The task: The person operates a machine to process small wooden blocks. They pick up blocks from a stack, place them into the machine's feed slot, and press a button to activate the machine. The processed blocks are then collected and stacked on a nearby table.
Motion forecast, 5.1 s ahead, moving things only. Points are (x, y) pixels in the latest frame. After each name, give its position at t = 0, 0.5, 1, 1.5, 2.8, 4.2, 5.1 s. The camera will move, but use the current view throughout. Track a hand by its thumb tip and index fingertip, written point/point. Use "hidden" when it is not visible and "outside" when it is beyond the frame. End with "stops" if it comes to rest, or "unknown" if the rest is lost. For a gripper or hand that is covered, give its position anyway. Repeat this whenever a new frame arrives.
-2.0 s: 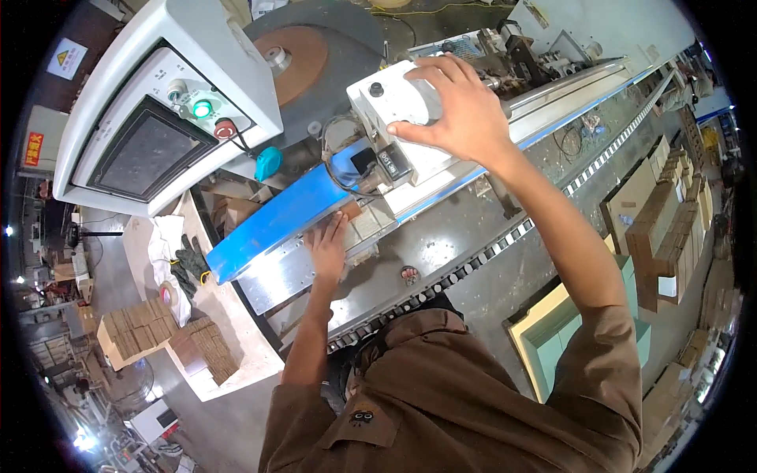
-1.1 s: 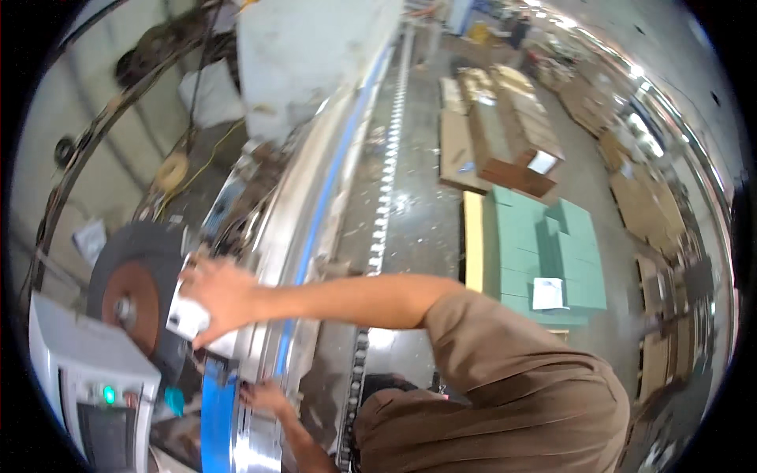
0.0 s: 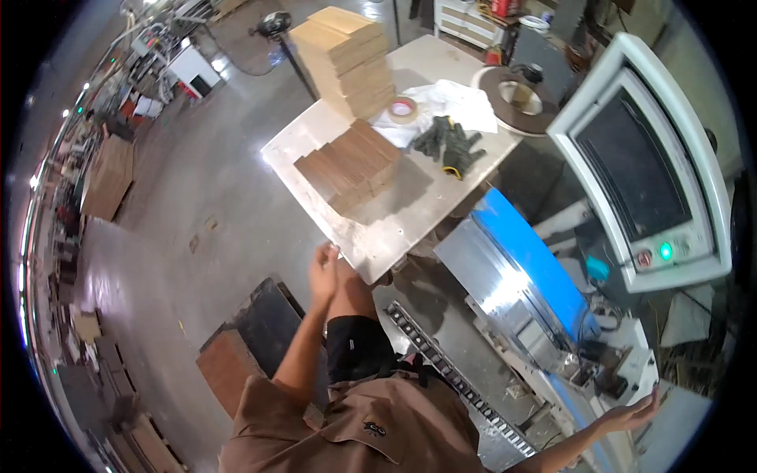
stack of brown wooden blocks: (315, 180) (321, 189) (320, 199) (352, 236) (489, 256) (489, 271) (489, 271)
small brown wooden block: hidden hidden hidden hidden (484, 269) (536, 326) hidden
left hand: (335, 247)/(334, 245) (302, 174)/(306, 181) (301, 191)/(304, 196) (317, 235)/(327, 235) (463, 263)/(470, 238) (529, 334)/(539, 334) (475, 266)/(489, 251)
right hand: (647, 393)/(658, 384) (346, 252)/(359, 245) (313, 225)/(342, 220) (354, 248)/(369, 239) (595, 389)/(623, 369) (648, 388)/(645, 392) (649, 383)/(643, 387)

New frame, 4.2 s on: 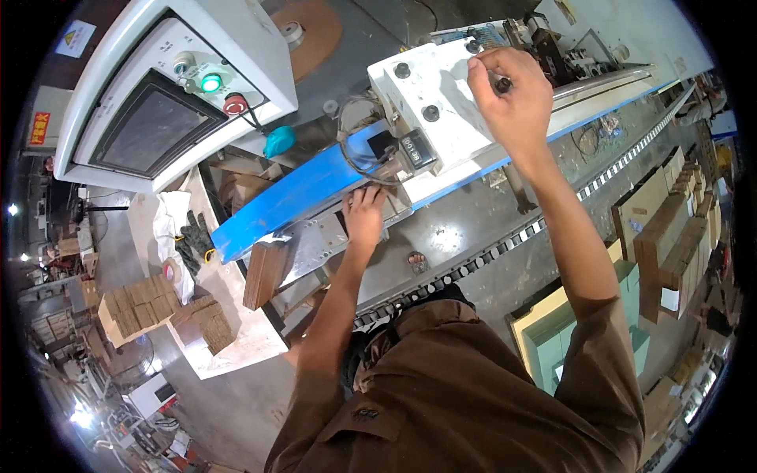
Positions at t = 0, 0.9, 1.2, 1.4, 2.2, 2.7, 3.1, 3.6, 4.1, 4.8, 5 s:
small brown wooden block: hidden (275, 267) (342, 214) (359, 194) (373, 190) hidden hidden hidden hidden hidden hidden
small brown wooden block: hidden hidden hidden hidden hidden hidden (277, 264) (351, 210) (359, 196) (379, 182) hidden
left hand: (378, 204)/(382, 189) (268, 277)/(253, 265) (340, 230)/(334, 212) (355, 213)/(356, 196) (379, 198)/(380, 189) (297, 252)/(286, 246) (267, 281)/(246, 269) (343, 228)/(338, 211) (348, 218)/(355, 196) (388, 192)/(389, 183) (367, 204)/(365, 192)
right hand: (471, 65)/(481, 68) (461, 63)/(471, 70) (461, 63)/(471, 72) (459, 64)/(472, 73) (458, 67)/(471, 78) (445, 66)/(472, 31) (444, 64)/(472, 30) (441, 67)/(466, 35) stops

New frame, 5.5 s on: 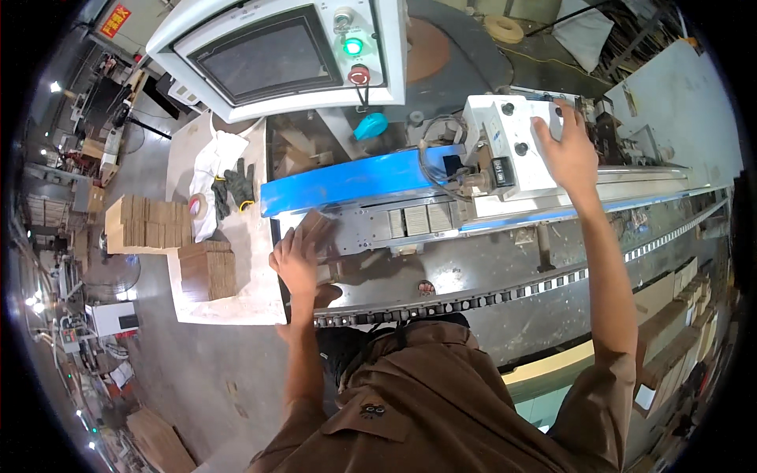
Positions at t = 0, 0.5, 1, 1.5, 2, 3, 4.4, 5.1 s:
small brown wooden block: (318, 233) (404, 212) (410, 205) (404, 204) hidden hidden hidden hidden
small brown wooden block: hidden hidden hidden hidden (349, 214) (403, 205) hidden hidden
left hand: (307, 245)/(299, 229) (392, 222)/(398, 206) (394, 219)/(408, 204) (415, 217)/(420, 206) (362, 211)/(356, 200) (394, 217)/(395, 200) (371, 228)/(367, 214) (335, 243)/(329, 223)
right hand: (537, 120)/(560, 100) (534, 120)/(558, 101) (534, 123)/(558, 105) (521, 124)/(545, 105) (522, 123)/(545, 104) (532, 121)/(554, 103) stops

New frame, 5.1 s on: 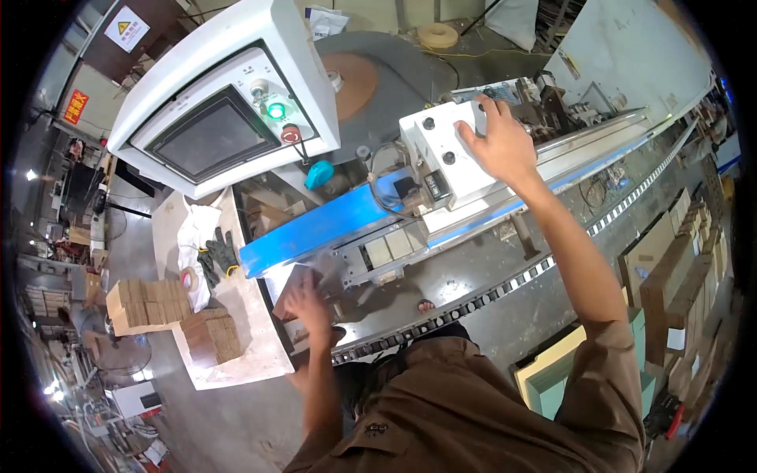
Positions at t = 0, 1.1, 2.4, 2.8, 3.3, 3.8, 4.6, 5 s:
small brown wooden block: (304, 285) (383, 234) hidden hidden hidden hidden hidden hidden
small brown wooden block: hidden hidden (302, 281) (332, 270) (377, 236) (386, 233) hidden hidden
left hand: (319, 288)/(309, 271) (370, 254)/(378, 233) (294, 293)/(278, 283) (328, 281)/(316, 268) (366, 251)/(371, 237) (372, 252)/(381, 232) (336, 270)/(329, 264) (298, 298)/(284, 287)

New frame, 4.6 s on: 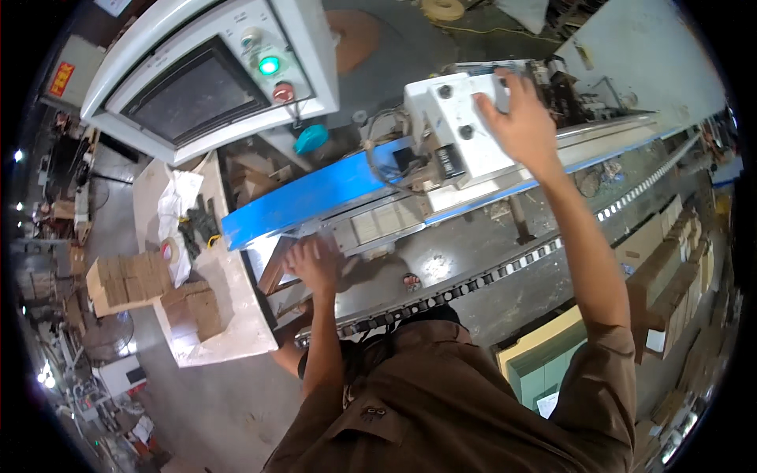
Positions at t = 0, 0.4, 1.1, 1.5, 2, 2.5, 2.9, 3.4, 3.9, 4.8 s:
small brown wooden block: hidden (288, 252) (378, 206) (379, 208) (394, 197) hidden hidden hidden hidden hidden
small brown wooden block: hidden hidden hidden hidden hidden (289, 248) (285, 252) (365, 212) (372, 208) (406, 195)
left hand: (324, 242)/(317, 236) (283, 271)/(269, 260) (365, 223)/(369, 205) (367, 224)/(375, 204) (403, 208)/(404, 198) (299, 253)/(287, 244) (287, 263)/(274, 252) (360, 226)/(354, 207) (365, 221)/(369, 208) (413, 203)/(413, 192)

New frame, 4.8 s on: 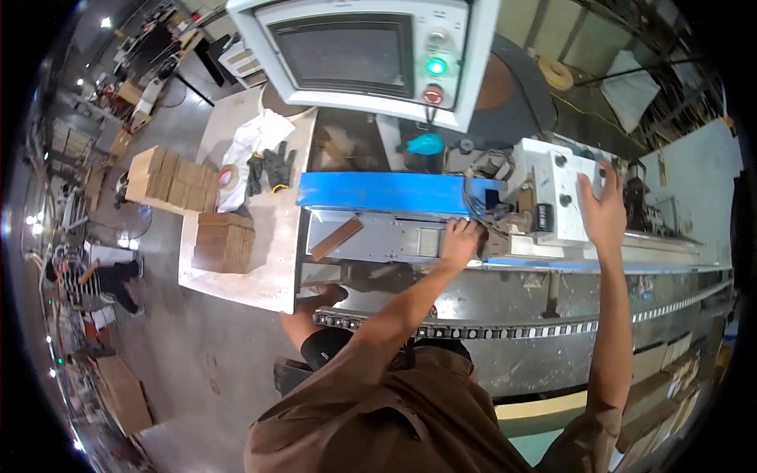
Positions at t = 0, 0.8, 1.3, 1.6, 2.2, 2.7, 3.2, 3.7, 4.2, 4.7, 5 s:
stack of brown wooden blocks: (336, 239) (341, 235) (443, 231) (449, 229) (460, 228) hidden hidden hidden hidden hidden hidden
left hand: (475, 240)/(478, 231) (335, 250)/(331, 230) (426, 238)/(435, 223) (422, 238)/(442, 225) (448, 240)/(459, 234) (401, 246)/(402, 239) (305, 317)/(301, 312) (265, 377)/(263, 372) (310, 391)/(308, 387) (266, 374)/(277, 390) (341, 376)/(345, 387)
right hand: (583, 176)/(603, 161) (584, 174)/(604, 160) (577, 174)/(601, 161) (577, 177)/(601, 164) (574, 179)/(598, 164) (573, 173)/(598, 159) (583, 174)/(602, 156) (598, 175)/(611, 159) (605, 173)/(616, 159) (604, 163)/(616, 150) (605, 162)/(618, 150)

